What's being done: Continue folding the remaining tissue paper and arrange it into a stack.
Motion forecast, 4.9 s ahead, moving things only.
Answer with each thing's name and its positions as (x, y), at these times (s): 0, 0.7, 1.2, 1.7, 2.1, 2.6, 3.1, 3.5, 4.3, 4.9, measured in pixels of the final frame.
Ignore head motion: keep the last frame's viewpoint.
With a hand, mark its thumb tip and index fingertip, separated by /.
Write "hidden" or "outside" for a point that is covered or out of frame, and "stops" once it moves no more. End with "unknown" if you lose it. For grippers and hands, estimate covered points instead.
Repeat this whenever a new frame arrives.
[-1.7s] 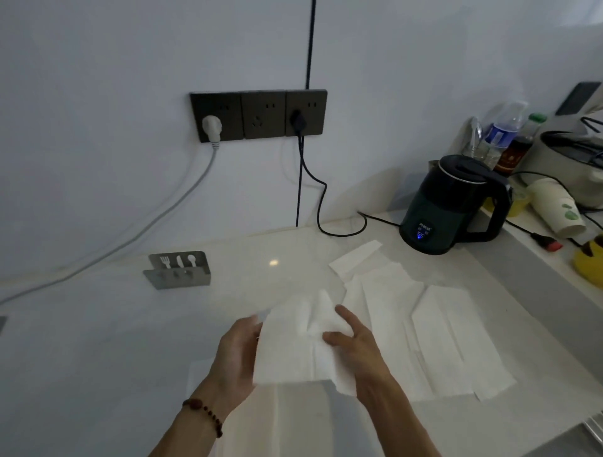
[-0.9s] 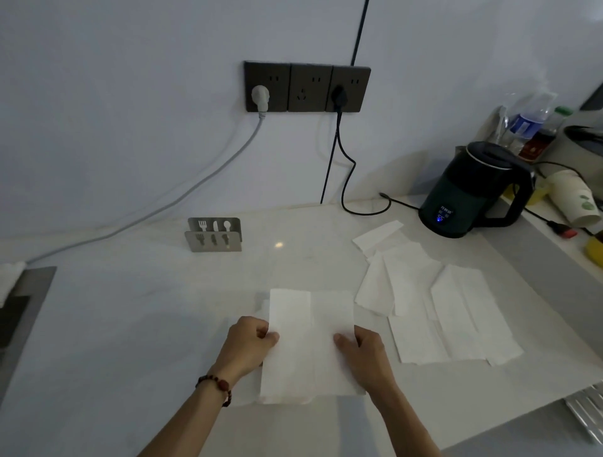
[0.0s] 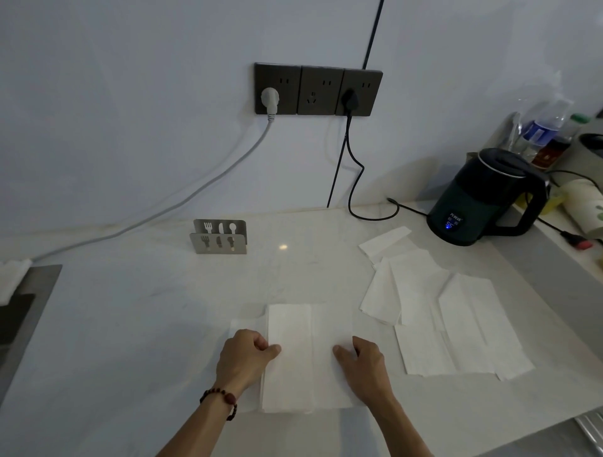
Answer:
white tissue sheet: (311, 357) (300, 357) (330, 375) stops
white tissue sheet: (250, 396) (250, 396) (251, 361) (289, 358) (291, 359) (290, 358) (293, 352) stops
left hand: (279, 345)/(268, 356) (261, 330)/(250, 343) (239, 345)/(236, 351) (262, 330)/(266, 336) (276, 352)/(277, 326) (282, 361)/(281, 322) (281, 382)/(279, 322) (302, 343)/(300, 316) (374, 310)/(375, 313) (374, 274)/(382, 272)
right hand: (337, 346)/(353, 361) (284, 371)/(291, 343) (270, 390)/(274, 332) (293, 380)/(294, 328) (296, 350)/(300, 362) (304, 352)/(306, 359) (293, 357)/(301, 324) (329, 345)/(336, 327) (395, 324)/(395, 319) (399, 264)/(394, 269)

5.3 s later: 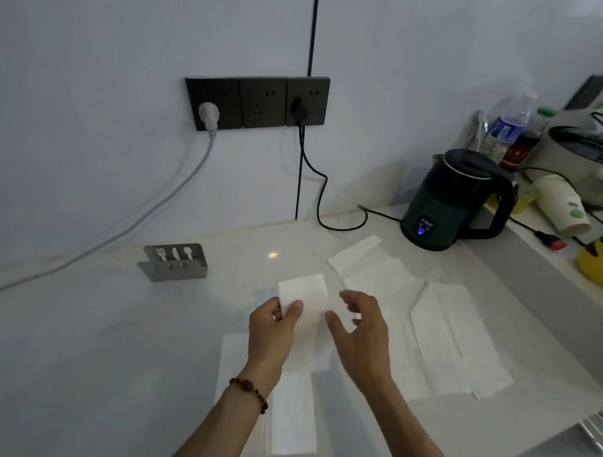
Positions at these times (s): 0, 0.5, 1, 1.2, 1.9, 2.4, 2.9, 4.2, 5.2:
white tissue sheet: (306, 320) (295, 357) (277, 373) (275, 376) (297, 395) (289, 396) (286, 399) (156, 429) (124, 425)
left hand: (300, 301)/(303, 306) (295, 330)/(309, 321) (296, 331)/(299, 325) (292, 330)/(298, 326) (298, 347)/(304, 345) (294, 341)/(308, 347) (293, 341)/(310, 342) (176, 358)/(183, 362) (177, 355)/(180, 363)
right hand: (328, 313)/(337, 297) (305, 332)/(298, 327) (301, 334)/(294, 336) (304, 335)/(297, 338) (306, 332)/(297, 344) (307, 340)/(295, 345) (309, 342)/(296, 347) (262, 377)/(271, 387) (271, 373)/(272, 386)

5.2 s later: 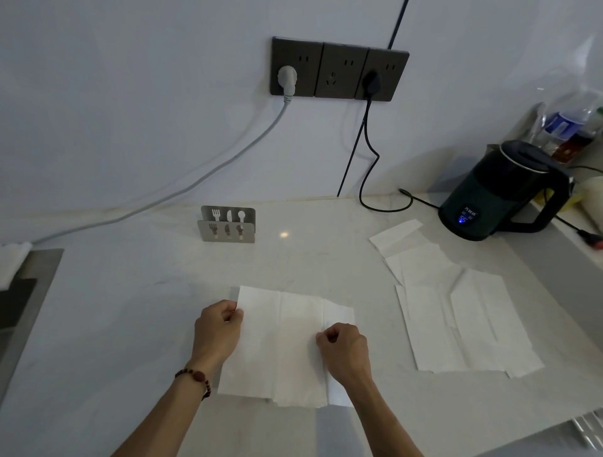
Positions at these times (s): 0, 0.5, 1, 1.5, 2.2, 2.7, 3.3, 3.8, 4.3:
white tissue sheet: (337, 320) (337, 320) (342, 353) (331, 346) (300, 350) stops
white tissue sheet: (277, 346) (279, 350) (260, 326) stops
white tissue sheet: (431, 322) (431, 322) (431, 322) (431, 322) (431, 322) (431, 322) (431, 322) (430, 322) (435, 309)
left hand: (238, 309)/(243, 316) (297, 350)/(310, 328) (315, 378)/(305, 339) (307, 330)/(309, 325) (285, 326)/(274, 300) (306, 363)/(306, 317) (412, 350)/(416, 326) (409, 358)/(415, 336) (403, 291)/(415, 310)
right hand: (324, 334)/(324, 346) (323, 336)/(326, 351) (339, 356)/(360, 333) (333, 336)/(334, 349) (311, 346)/(315, 323) (319, 359)/(323, 327) (432, 341)/(449, 323) (454, 324)/(448, 325) (427, 340)/(424, 339)

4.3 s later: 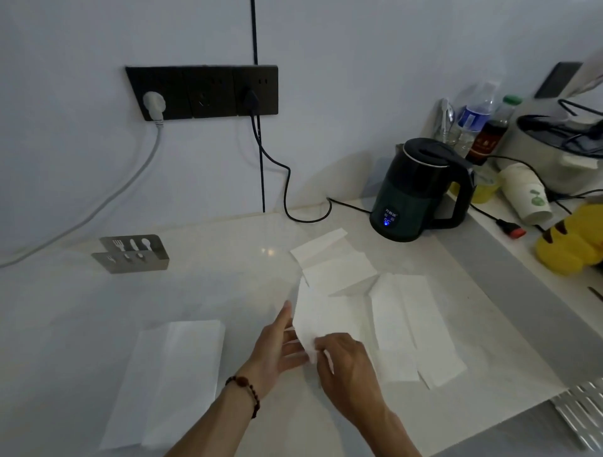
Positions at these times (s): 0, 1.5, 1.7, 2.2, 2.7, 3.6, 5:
white tissue sheet: (135, 384) (135, 384) (135, 384) (135, 384) (135, 384) (125, 389) (159, 388)
white tissue sheet: (330, 320) (205, 382) (208, 381) (213, 378) (211, 377) (242, 349) (242, 349)
left hand: (294, 305)/(312, 323) (170, 364)/(158, 382) (171, 365)/(160, 376) (172, 366)/(159, 376) (172, 367)/(159, 379) (139, 378)/(120, 378) (193, 396)/(201, 342)
right hand: (323, 356)/(318, 354) (230, 358)/(235, 371) (230, 357)/(240, 368) (232, 353)/(242, 359) (234, 352)/(245, 368) (155, 407)/(173, 352) (202, 388)/(207, 364)

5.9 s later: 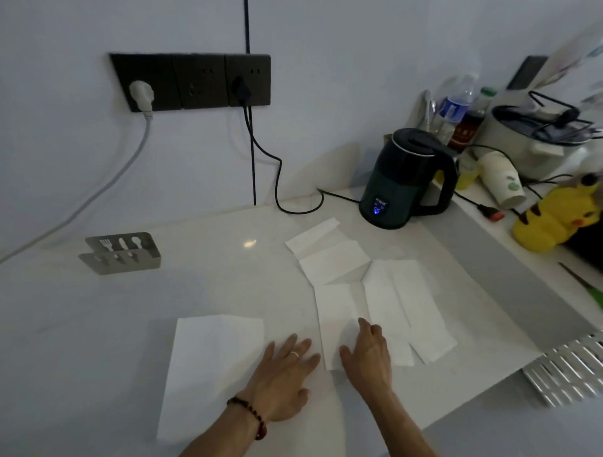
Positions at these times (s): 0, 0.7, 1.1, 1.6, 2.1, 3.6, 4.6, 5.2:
white tissue sheet: (248, 344) (248, 344) (248, 344) (248, 344) (248, 344) (244, 366) (192, 379) (194, 373)
white tissue sheet: (341, 322) (341, 324) (273, 342) (163, 372) (147, 382) (135, 374) stops
left hand: (307, 381)/(318, 346) (315, 317)/(334, 340) (260, 323)/(274, 323) (150, 345)/(156, 362) (147, 345)/(146, 354) (203, 412)/(215, 383) (186, 360)/(174, 340) (203, 371)/(208, 345)
right hand: (345, 345)/(360, 320) (322, 352)/(316, 342) (313, 329)/(323, 311) (227, 352)/(226, 372) (215, 364)/(211, 379) (250, 369)/(268, 344) (210, 373)/(216, 342) (225, 369)/(229, 344)

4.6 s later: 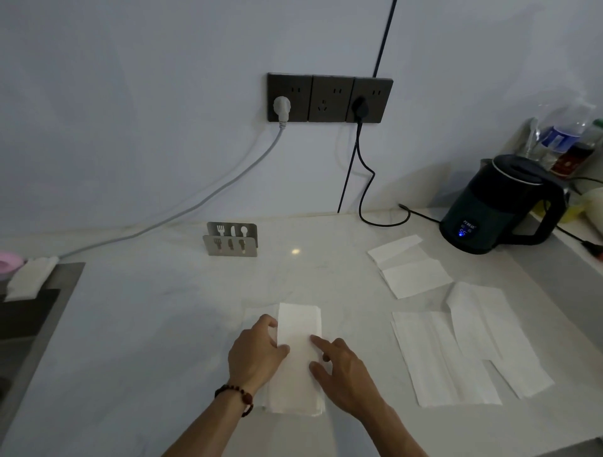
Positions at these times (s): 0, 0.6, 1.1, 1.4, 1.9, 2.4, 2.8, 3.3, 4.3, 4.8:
white tissue sheet: (256, 316) (256, 316) (256, 316) (256, 316) (256, 316) (256, 316) (256, 316) (256, 316) (256, 316) (251, 358)
white tissue sheet: (440, 359) (440, 359) (440, 359) (429, 356) (427, 348) (394, 345) (350, 345) (318, 348) (309, 359) (309, 359)
left hand: (290, 341)/(279, 321) (304, 354)/(304, 332) (407, 385)/(413, 355) (412, 385)/(412, 360) (407, 375)/(404, 353) (388, 322)/(391, 319) (350, 328)/(334, 301) (286, 324)/(271, 293) (284, 331)/(260, 301) (251, 345)/(236, 350)
right hand: (311, 356)/(313, 330) (323, 356)/(325, 335) (452, 369)/(461, 363) (459, 379)/(468, 366) (462, 358)/(462, 354) (419, 347)/(415, 323) (374, 343)/(376, 331) (350, 349)/(364, 323) (343, 357)/(360, 333) (281, 382)/(288, 330)

